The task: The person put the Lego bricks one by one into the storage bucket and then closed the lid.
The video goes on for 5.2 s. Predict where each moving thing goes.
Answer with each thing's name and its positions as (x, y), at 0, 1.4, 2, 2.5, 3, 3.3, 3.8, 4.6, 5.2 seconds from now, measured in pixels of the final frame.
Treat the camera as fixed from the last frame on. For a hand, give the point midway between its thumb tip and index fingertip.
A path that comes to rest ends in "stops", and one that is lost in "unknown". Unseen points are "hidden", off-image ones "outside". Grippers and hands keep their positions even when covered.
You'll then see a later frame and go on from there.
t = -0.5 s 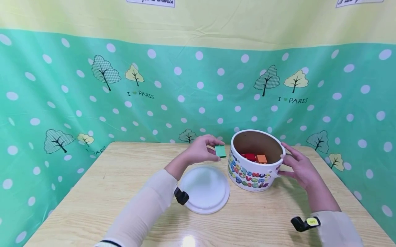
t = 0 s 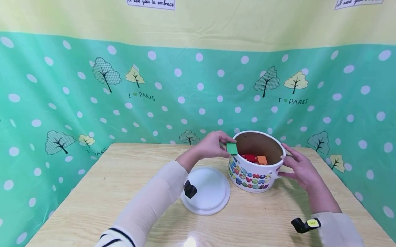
left hand: (232, 150) (247, 144) (232, 143) (212, 148) (189, 158) (178, 164) (174, 173) (180, 183) (180, 186)
right hand: (282, 149) (282, 149) (282, 149) (286, 152) (276, 163) (260, 174) (240, 186) (228, 194) (227, 196)

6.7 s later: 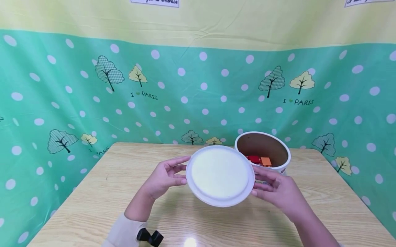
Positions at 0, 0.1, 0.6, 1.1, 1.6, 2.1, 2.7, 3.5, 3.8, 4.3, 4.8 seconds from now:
round white bucket lid: (220, 176) (221, 175) (229, 163) (244, 145) (252, 138) (263, 140) (265, 138) (265, 146) (262, 148) stops
left hand: (187, 171) (188, 171) (194, 157) (206, 145) (218, 138) (234, 135) (236, 139) (239, 146) stops
right hand: (249, 181) (251, 179) (265, 166) (278, 157) (283, 152) (292, 148) (294, 145) (292, 152) (289, 154) (286, 151) (284, 153)

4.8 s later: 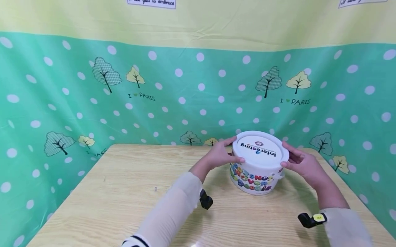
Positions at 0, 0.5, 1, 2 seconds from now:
left hand: (239, 148) (238, 150) (217, 154) (163, 170)
right hand: (282, 153) (283, 153) (288, 163) (300, 173)

